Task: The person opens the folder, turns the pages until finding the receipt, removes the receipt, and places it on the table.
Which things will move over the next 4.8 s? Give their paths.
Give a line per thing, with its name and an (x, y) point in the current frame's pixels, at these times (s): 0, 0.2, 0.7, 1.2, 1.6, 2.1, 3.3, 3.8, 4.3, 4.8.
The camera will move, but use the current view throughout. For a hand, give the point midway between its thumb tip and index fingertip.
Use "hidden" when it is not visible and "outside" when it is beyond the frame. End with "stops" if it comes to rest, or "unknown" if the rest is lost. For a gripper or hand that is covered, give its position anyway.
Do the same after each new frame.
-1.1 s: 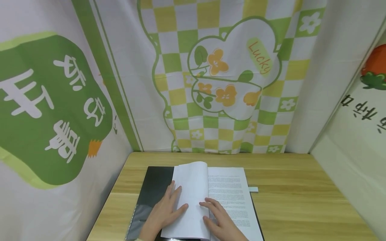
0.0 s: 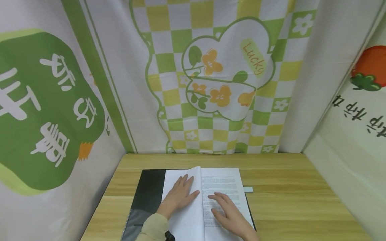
white paper page: (226, 204) (226, 204) (226, 204) (224, 201) (224, 200) (224, 200) (224, 199) (224, 199) (223, 198) (218, 198)
left hand: (198, 183) (196, 183) (194, 187) (192, 194) (190, 195) (197, 189) (202, 191) (199, 195) (195, 200) (195, 201)
right hand: (212, 202) (221, 191) (235, 175) (234, 171) (234, 170) (235, 166) (237, 165) (238, 167) (236, 170) (232, 173)

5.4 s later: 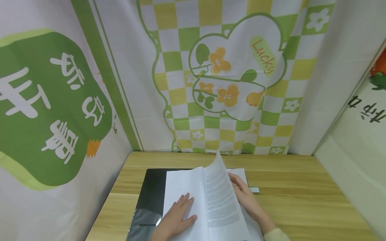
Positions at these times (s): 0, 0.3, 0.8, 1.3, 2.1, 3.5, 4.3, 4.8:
white paper page: (222, 199) (219, 199) (212, 199) (204, 197) (200, 197) (194, 199) (195, 200) (197, 199)
left hand: (198, 206) (196, 205) (198, 192) (198, 186) (199, 187) (192, 197) (205, 198) (211, 193)
right hand: (230, 176) (226, 179) (220, 184) (218, 189) (215, 193) (229, 190) (239, 188) (244, 177)

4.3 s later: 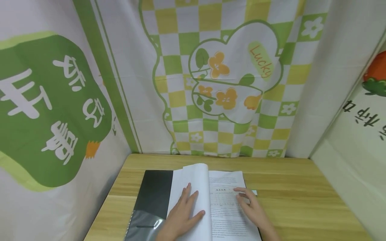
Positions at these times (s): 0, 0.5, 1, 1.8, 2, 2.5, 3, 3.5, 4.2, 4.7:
white paper page: (194, 202) (195, 200) (193, 200) (185, 205) stops
small paper receipt: (225, 197) (225, 197) (225, 197) (225, 197) (225, 197) (225, 197) (224, 196) (224, 196) (224, 196) (233, 200)
left hand: (203, 200) (209, 195) (212, 199) (209, 204) (209, 204) unknown
right hand: (237, 190) (242, 179) (241, 174) (239, 179) (239, 183) (237, 188) (236, 187) (238, 184) (241, 186) (251, 191)

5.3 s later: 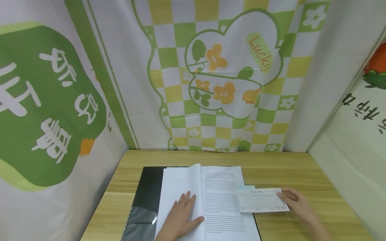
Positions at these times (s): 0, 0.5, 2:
small paper receipt: (262, 200) (276, 205) (285, 213)
right hand: (279, 191) (294, 196) (301, 204)

